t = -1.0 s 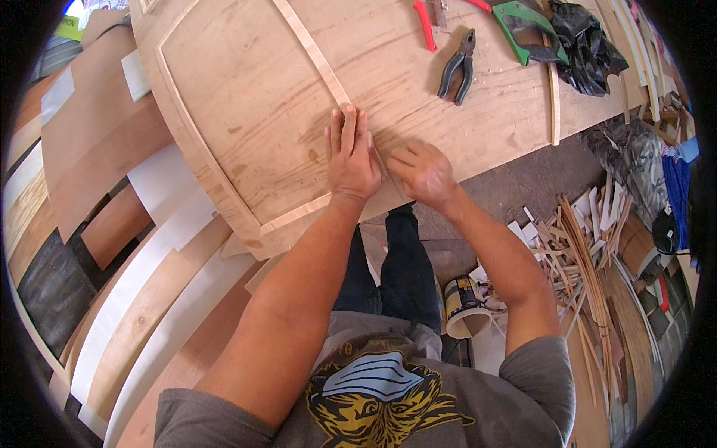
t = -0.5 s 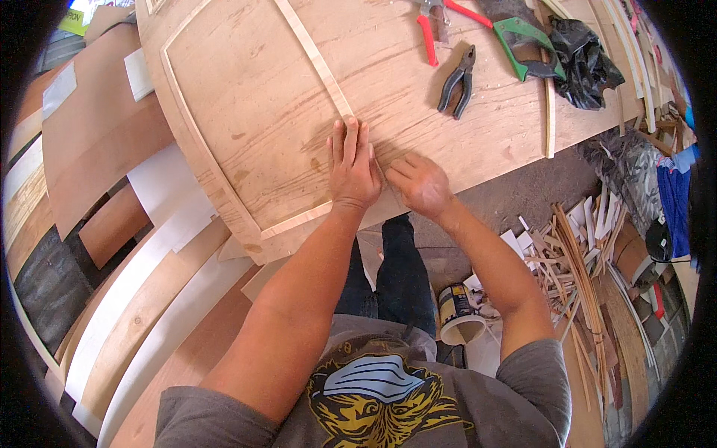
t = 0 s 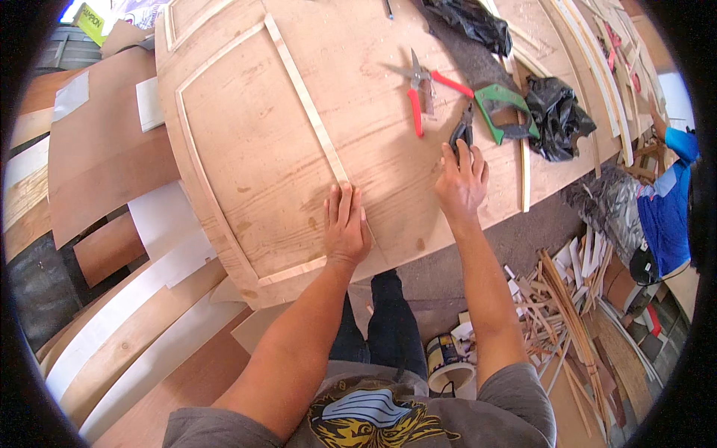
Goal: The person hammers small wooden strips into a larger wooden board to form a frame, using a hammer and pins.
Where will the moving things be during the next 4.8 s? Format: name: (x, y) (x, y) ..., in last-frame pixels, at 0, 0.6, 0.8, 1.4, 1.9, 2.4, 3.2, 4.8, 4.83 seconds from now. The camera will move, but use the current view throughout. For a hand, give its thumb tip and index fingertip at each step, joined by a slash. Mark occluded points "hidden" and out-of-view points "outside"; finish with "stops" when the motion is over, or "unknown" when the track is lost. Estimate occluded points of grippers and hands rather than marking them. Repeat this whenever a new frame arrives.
wooden-handled hammer: hidden outside outside outside (385, 117) (415, 248) (409, 254) (407, 249) (404, 251)
left hand: (361, 213)/(356, 189) (364, 221)/(357, 193) (371, 223)/(364, 195) (373, 228)/(364, 201) (364, 219)/(358, 193) (359, 209)/(353, 183) stops
right hand: (441, 162)/(446, 145) (358, 52)/(363, 30) (354, 23)/outside (343, 24)/(350, 15) (402, 145)/(411, 139) (417, 258)/(425, 241) (411, 264)/(417, 243) stops

